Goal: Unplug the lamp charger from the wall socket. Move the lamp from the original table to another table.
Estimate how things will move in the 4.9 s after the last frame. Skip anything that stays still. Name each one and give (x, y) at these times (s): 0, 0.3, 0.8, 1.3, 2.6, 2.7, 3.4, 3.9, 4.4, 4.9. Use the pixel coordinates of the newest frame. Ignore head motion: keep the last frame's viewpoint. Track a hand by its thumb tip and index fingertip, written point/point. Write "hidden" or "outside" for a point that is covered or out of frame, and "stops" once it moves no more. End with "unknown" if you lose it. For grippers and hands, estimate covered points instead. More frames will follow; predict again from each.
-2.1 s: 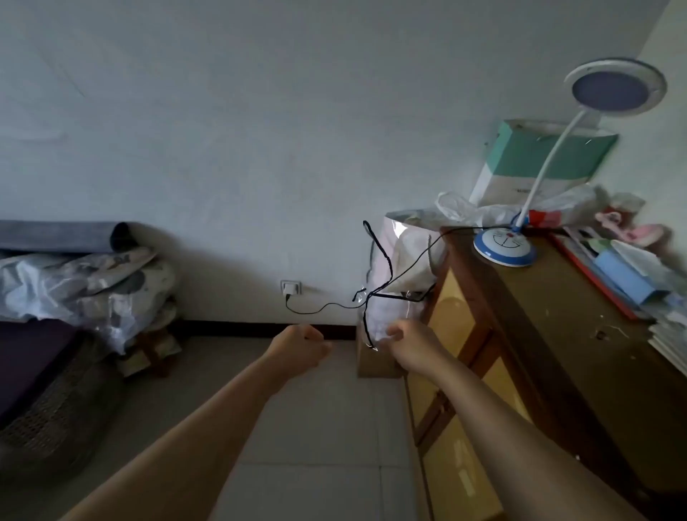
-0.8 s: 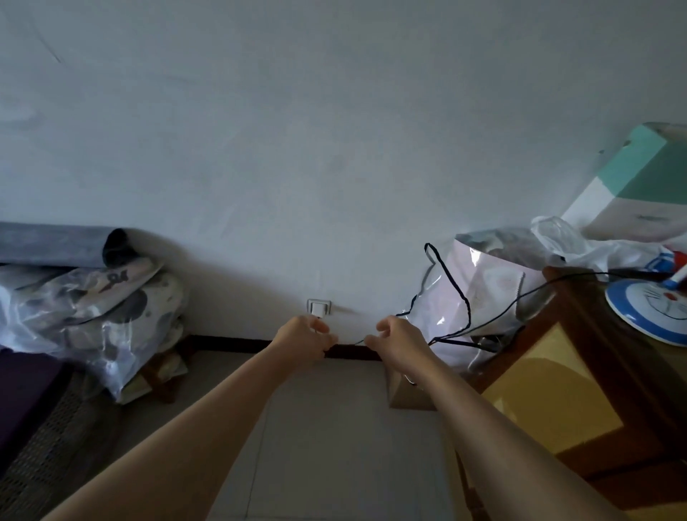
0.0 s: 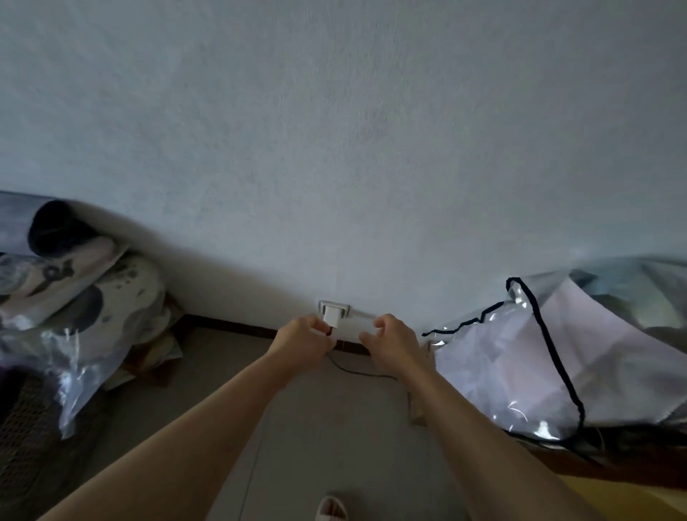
white USB charger: (333, 316) (333, 316) (333, 316) (333, 315) (323, 235) (320, 214) (324, 60) outside hidden hidden
black lamp cable: (370, 375) (370, 375) (370, 375) (370, 375) (344, 302) (339, 271) (519, 225) outside outside outside
left hand: (332, 336)/(330, 329) (326, 323)/(330, 317) (327, 322)/(329, 316) (326, 312)/(328, 312) (314, 236)/(314, 234) (310, 216)/(311, 214) (329, 58)/(334, 73) outside unknown
right hand: (363, 330)/(374, 321) (347, 332)/(359, 331) (338, 326)/(347, 327) (335, 311)/(335, 319) (328, 280)/(324, 292) (331, 273)/(326, 280) (546, 257)/(550, 280) outside unknown

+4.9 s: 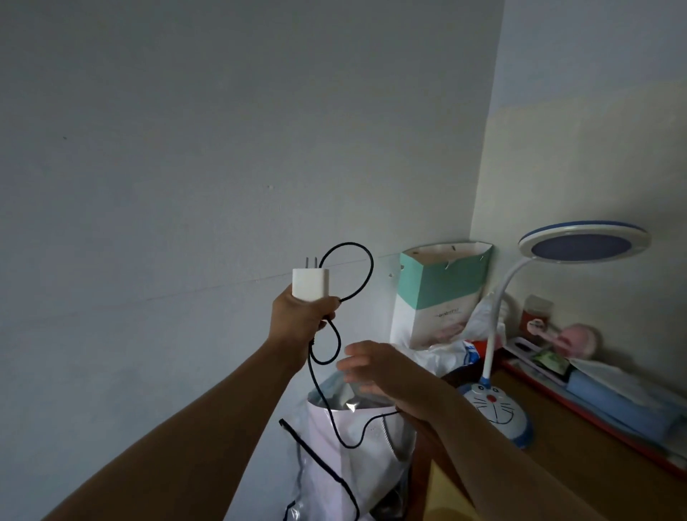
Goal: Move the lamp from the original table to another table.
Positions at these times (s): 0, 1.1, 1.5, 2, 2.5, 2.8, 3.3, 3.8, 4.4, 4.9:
white USB charger: (310, 285) (336, 305) (390, 309) (422, 298) (418, 304) (418, 307) (425, 319) (427, 320) (440, 329) (527, 376)
black lamp cable: (337, 333) (381, 329) (413, 315) (440, 300) (433, 310) (434, 314) (439, 326) (442, 329) (463, 341) (566, 403)
blue and white Doraemon desk lamp: (496, 413) (496, 413) (496, 413) (496, 413) (496, 413) (496, 413) (490, 417) (491, 418) (498, 451) outside
left hand: (339, 302)/(322, 290) (359, 320)/(344, 309) (418, 325)/(400, 317) (448, 308)/(436, 308) (441, 319)/(426, 309) (440, 323)/(428, 313) (443, 335)/(433, 326) (445, 337)/(433, 326) (458, 348)/(445, 337) (552, 410)/(535, 392)
right hand: (355, 367)/(346, 356) (422, 305)/(416, 316) (435, 296)/(431, 301) (451, 275)/(447, 279) (467, 296)/(458, 299) (479, 330)/(480, 338) (487, 331)/(488, 336) (485, 326)/(494, 330) (513, 346)/(518, 350) (652, 436)/(659, 444)

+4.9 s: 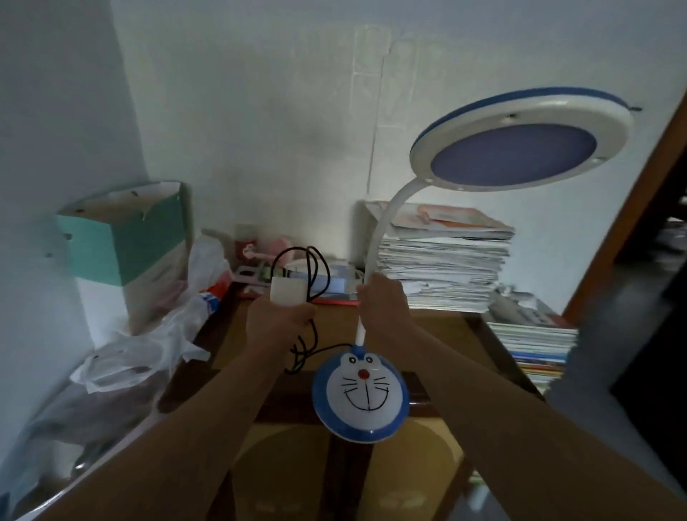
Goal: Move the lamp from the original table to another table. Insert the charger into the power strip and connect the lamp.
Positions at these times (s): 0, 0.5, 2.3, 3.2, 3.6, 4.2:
white USB charger: (288, 292) (456, 322) hidden hidden hidden hidden
black lamp cable: (310, 298) (480, 334) hidden hidden hidden hidden
blue and white Doraemon desk lamp: (361, 395) (511, 457) hidden hidden hidden hidden
left hand: (315, 307)/(296, 302) (488, 346)/(466, 329) unknown
right hand: (365, 287)/(365, 290) (540, 332)/(536, 331) unknown

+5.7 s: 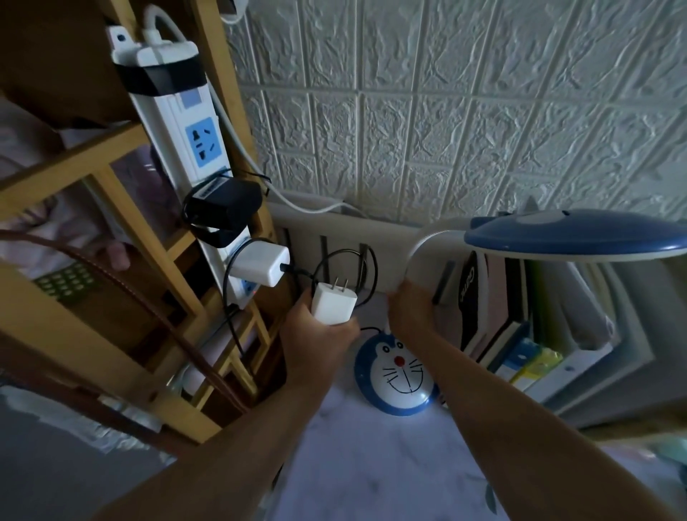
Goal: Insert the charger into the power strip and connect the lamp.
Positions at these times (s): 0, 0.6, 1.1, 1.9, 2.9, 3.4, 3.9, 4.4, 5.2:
white USB charger: (334, 304) (326, 311) (311, 326) (179, 344) (199, 226) (238, 180) (249, 165) (242, 152) (261, 152)
black lamp cable: (362, 290) (354, 296) (346, 305) (224, 353) (230, 408) (269, 385) (376, 357) (365, 348) (369, 339)
left hand: (357, 315)/(336, 306) (350, 321)/(324, 307) (338, 342)/(306, 322) (214, 382)/(193, 344) (151, 218)/(167, 197) (208, 185)/(209, 169) (226, 198)/(201, 162) (229, 205)/(209, 129) (266, 194)/(259, 138)
right hand: (397, 296)/(393, 300) (388, 300)/(389, 303) (368, 282)/(354, 301) (243, 283)/(212, 310) (269, 230)/(261, 262) (232, 198)/(259, 207) (254, 151)/(261, 132) (253, 148)/(255, 141) (266, 131)/(269, 119)

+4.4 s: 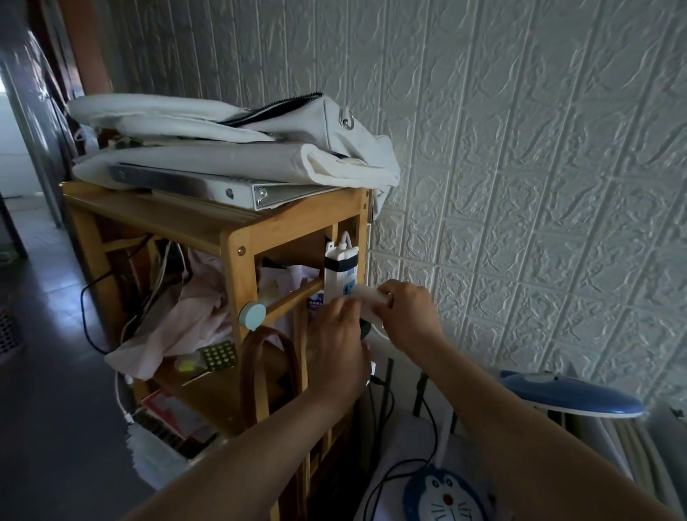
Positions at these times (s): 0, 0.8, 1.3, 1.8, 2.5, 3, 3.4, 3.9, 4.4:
black lamp cable: (433, 446) (437, 439) (427, 435) (421, 440) (420, 453) (418, 461) (418, 453) (417, 458) (406, 479)
left hand: (362, 332)/(362, 291) (381, 328)/(384, 298) (372, 313)/(377, 299) (375, 321)/(375, 297) (368, 317)/(368, 296) (365, 349)/(359, 313) (371, 339)/(371, 298) (366, 337)/(369, 295) (365, 373)/(368, 329)
right hand: (379, 301)/(378, 296) (387, 294)/(389, 287) (381, 299)/(379, 300) (377, 305)/(378, 301) (381, 297)/(377, 287) (410, 328)/(414, 326) (407, 312)/(401, 313) (409, 311)/(404, 312) (396, 364)/(439, 330)

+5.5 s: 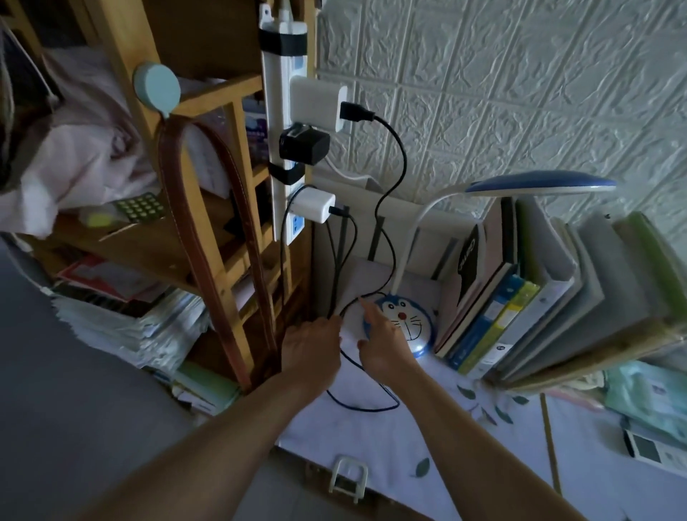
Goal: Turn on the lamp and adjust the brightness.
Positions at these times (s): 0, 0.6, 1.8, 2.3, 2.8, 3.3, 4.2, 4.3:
black lamp cable: (349, 306) (327, 358) (308, 326) (321, 313) (331, 314) (339, 307) stops
left hand: (336, 329)/(340, 324) (306, 331)/(310, 324) (261, 347)/(264, 344) (283, 335)/(289, 327) (304, 339)/(299, 316) (362, 340)/(358, 305) (392, 348)/(389, 313) (391, 349)/(389, 312)
right hand: (363, 339)/(363, 294) (332, 358)/(337, 365) (300, 333)/(317, 328) (328, 311)/(324, 310) (323, 323)/(341, 307) (373, 349)/(402, 308) (398, 349)/(400, 306) (398, 350)/(400, 308)

